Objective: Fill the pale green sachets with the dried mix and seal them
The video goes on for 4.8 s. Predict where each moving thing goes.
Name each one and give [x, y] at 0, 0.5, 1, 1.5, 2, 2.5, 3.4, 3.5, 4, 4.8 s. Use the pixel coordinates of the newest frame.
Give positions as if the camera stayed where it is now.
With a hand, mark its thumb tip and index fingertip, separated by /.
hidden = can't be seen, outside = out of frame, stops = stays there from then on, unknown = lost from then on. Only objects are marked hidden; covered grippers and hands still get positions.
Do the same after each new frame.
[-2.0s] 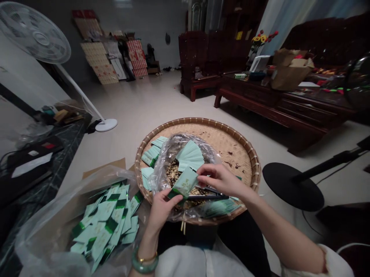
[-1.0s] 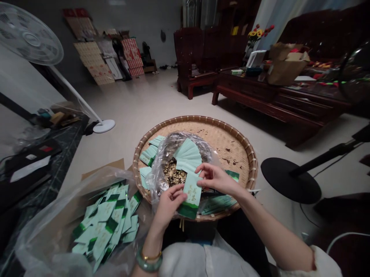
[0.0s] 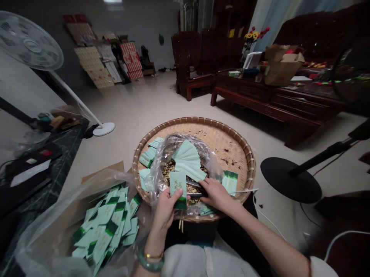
pale green sachet: [178, 189] [186, 196] [185, 193] [184, 194] [185, 193] [185, 192] [175, 189] [182, 191] [182, 192] [117, 216]
black handheld heat sealer: [200, 192] [197, 180] [197, 177] [197, 178] [198, 178] [199, 177] [202, 191] [203, 194] stops
left hand: [184, 189]/[183, 187] [193, 194]/[190, 192] [186, 189]/[186, 194] [186, 190]/[187, 193] [186, 190]/[187, 192] [183, 190]/[185, 191] [173, 188]/[175, 187] [180, 191]/[182, 192] [176, 191]/[178, 193] [189, 197]/[189, 188]
right hand: [203, 198]/[199, 186] [197, 185]/[195, 180] [198, 182]/[197, 180] [198, 186]/[195, 176] [198, 186]/[196, 179] [201, 184]/[199, 176] [205, 198]/[204, 190] [204, 189]/[202, 187] [202, 169]/[197, 176] [200, 184]/[192, 183]

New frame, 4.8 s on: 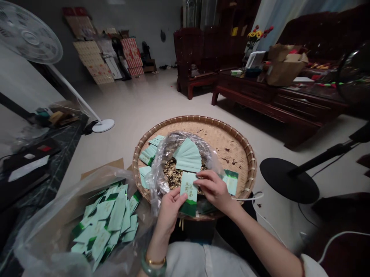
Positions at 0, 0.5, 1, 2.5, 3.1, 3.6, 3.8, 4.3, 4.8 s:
pale green sachet: [188, 192] [189, 194] [187, 186] [193, 191] [188, 193] [177, 191] stops
left hand: [191, 196]/[190, 186] [191, 194]/[191, 189] [182, 189]/[182, 185] [189, 197]/[191, 182] [186, 198]/[187, 184] [180, 195]/[175, 182] stops
right hand: [202, 183]/[194, 181] [197, 185]/[192, 179] [196, 189]/[195, 190] [196, 189]/[196, 200] [198, 182]/[196, 197] [194, 169]/[184, 163] [192, 173]/[187, 171] [178, 179]/[173, 168] [178, 178]/[172, 173]

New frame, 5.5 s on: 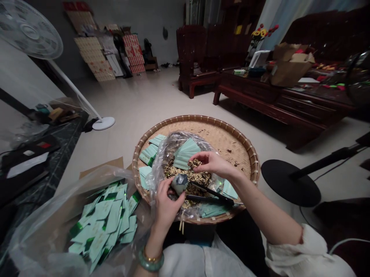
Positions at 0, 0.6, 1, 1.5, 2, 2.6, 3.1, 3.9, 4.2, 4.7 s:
pale green sachet: [179, 185] [179, 186] [180, 189] [182, 191] [186, 191] [186, 196] [175, 191] [188, 195] stops
black handheld heat sealer: [209, 196] [209, 196] [209, 196] [209, 196] [209, 196] [209, 196] [203, 191] [204, 179] stops
left hand: [181, 191]/[176, 179] [182, 192]/[178, 178] [182, 193]/[177, 179] [185, 195]/[177, 180] [188, 196]/[185, 191] [192, 198]/[190, 193] [181, 191]/[180, 186] [191, 198]/[190, 201] [189, 197]/[190, 199] [190, 196]/[190, 197]
right hand: [193, 172]/[189, 163] [190, 181]/[178, 176] [187, 166]/[180, 166] [189, 187]/[185, 187] [192, 186]/[196, 190] [193, 179]/[193, 188] [204, 198]/[200, 185] [201, 184]/[197, 178] [202, 182]/[199, 174] [201, 183]/[199, 177]

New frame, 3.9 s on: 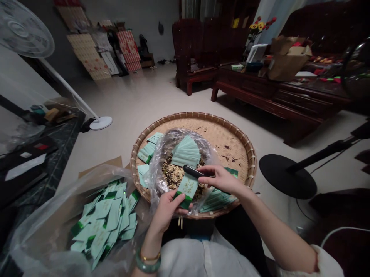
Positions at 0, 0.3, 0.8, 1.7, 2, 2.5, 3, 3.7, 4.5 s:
pale green sachet: [186, 191] [186, 187] [186, 188] [194, 191] [195, 194] [109, 237] stops
pale green sachet: hidden hidden hidden hidden hidden [181, 164] [184, 184] [187, 196] [185, 186]
black handheld heat sealer: [199, 175] [200, 173] [199, 174] [218, 187] stops
left hand: [188, 194]/[188, 197] [186, 193]/[187, 195] [187, 192]/[187, 193] [189, 198]/[188, 201] [191, 200]/[189, 205] [156, 189]/[154, 179] [169, 184]/[172, 176] [189, 198]/[188, 193] [178, 189]/[181, 185]
right hand: [197, 180]/[194, 174] [199, 178]/[197, 170] [198, 178]/[196, 173] [202, 173]/[197, 173] [199, 173]/[204, 185] [193, 166]/[192, 160] [198, 172]/[194, 176] [199, 186]/[192, 179] [195, 191]/[194, 193]

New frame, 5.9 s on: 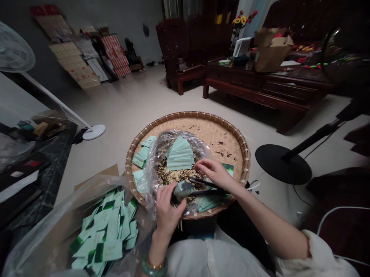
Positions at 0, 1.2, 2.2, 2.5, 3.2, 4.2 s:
pale green sachet: [182, 192] [179, 190] [177, 187] [177, 186] [176, 186] [174, 188]
left hand: [181, 195]/[179, 183] [179, 193]/[177, 182] [177, 191]/[174, 181] [177, 190]/[174, 180] stops
right hand: [197, 166]/[194, 170] [197, 168]/[194, 170] [197, 170]/[192, 170] [191, 167]/[191, 165] [181, 181]/[175, 177] [181, 186]/[168, 182]

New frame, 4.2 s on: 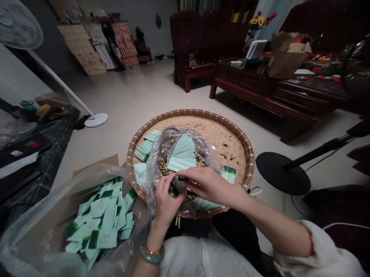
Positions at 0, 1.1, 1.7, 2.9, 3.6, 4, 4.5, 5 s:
pale green sachet: [177, 185] [178, 186] [182, 194] [179, 193] [187, 198] [187, 187] stops
black handheld heat sealer: hidden hidden hidden [201, 186] [197, 178] [202, 170] [201, 173] [201, 174]
left hand: [181, 188]/[178, 175] [180, 190]/[176, 176] [184, 193]/[182, 190] [188, 193]/[184, 185] [197, 204]/[194, 197] [184, 196]/[185, 203] stops
right hand: [186, 184]/[173, 178] [187, 181]/[181, 179] [190, 189]/[190, 188] [204, 194]/[200, 179] [196, 183]/[193, 177] [201, 173]/[198, 170] [199, 180]/[196, 172] [199, 179]/[197, 176]

